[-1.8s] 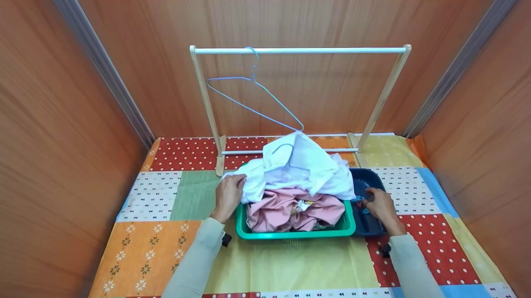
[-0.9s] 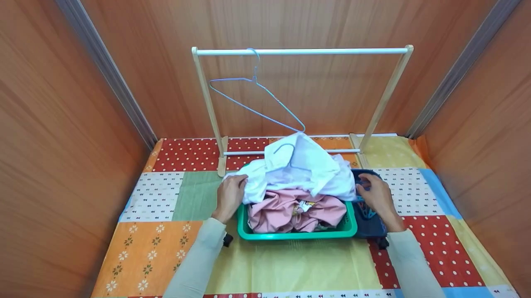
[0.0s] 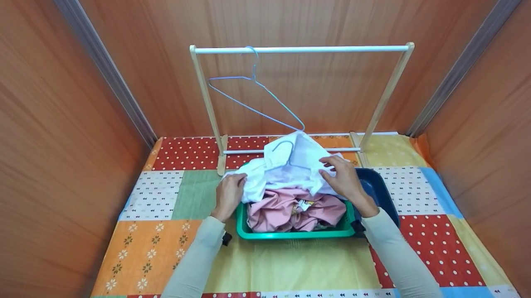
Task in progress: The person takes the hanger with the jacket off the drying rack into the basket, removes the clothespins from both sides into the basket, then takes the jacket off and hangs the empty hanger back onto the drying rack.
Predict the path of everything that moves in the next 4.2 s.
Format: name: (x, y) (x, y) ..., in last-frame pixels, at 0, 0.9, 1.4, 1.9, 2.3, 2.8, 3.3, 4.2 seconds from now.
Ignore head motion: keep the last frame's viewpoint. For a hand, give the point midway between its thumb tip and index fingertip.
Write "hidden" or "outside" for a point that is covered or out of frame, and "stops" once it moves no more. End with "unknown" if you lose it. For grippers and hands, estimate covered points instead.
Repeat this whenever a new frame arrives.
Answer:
right hand: (316, 166) (303, 170) (312, 173) (321, 175) (328, 176) (339, 176) (350, 178) (351, 177)

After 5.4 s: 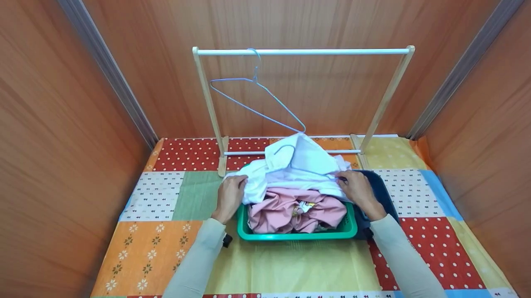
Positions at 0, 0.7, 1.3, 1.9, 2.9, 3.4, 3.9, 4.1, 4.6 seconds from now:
blue wire hanger: (290, 173) (288, 172) (292, 169) (307, 170) (322, 171) (324, 173) (327, 173) (330, 174) (333, 174)
left hand: (244, 179) (243, 179) (243, 178) (241, 187) stops
right hand: (332, 179) (335, 174) (344, 169) (360, 170) (377, 171) (381, 173) (386, 173) (389, 173) (393, 174)

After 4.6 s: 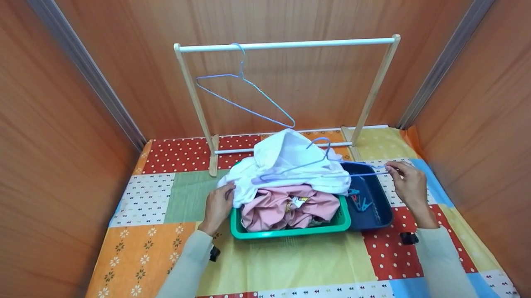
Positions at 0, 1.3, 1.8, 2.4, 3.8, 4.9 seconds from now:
blue wire hanger: (324, 168) (345, 162) (347, 150) (351, 138) (345, 124) (345, 94)
right hand: (384, 165) (404, 168) (404, 161) (405, 151) (401, 137) (402, 113)

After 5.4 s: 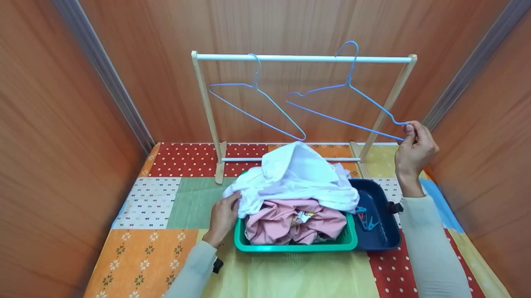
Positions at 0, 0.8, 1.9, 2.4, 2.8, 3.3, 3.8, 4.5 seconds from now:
blue wire hanger: (347, 102) (335, 92) (319, 106) (315, 105) (307, 104) stops
right hand: (404, 122) (387, 112) (368, 120) (368, 127) (351, 166) (338, 188) (339, 190) (344, 187)

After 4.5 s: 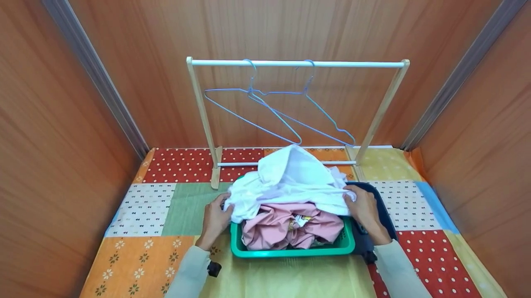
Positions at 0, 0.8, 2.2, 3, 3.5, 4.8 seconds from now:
left hand: (227, 199) (250, 204) (245, 204) (219, 201) (223, 200) (220, 196)
right hand: (340, 192) (323, 198) (322, 197) (335, 182) (329, 177) (334, 172)

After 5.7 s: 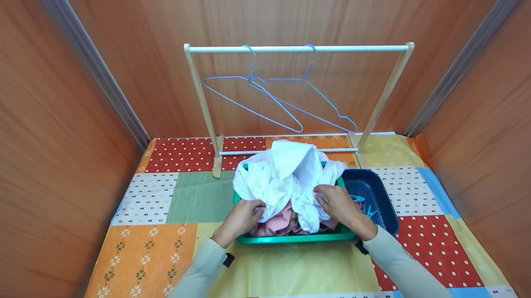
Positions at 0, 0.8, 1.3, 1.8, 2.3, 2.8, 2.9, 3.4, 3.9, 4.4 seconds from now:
left hand: (262, 210) (245, 197) (222, 186) (223, 178) (226, 174) (230, 178) (230, 180) (227, 179) (232, 166) (253, 168)
right hand: (310, 195) (317, 189) (332, 178) (336, 167) (335, 160) (335, 166) (334, 167) (337, 163) (338, 154) (330, 155)

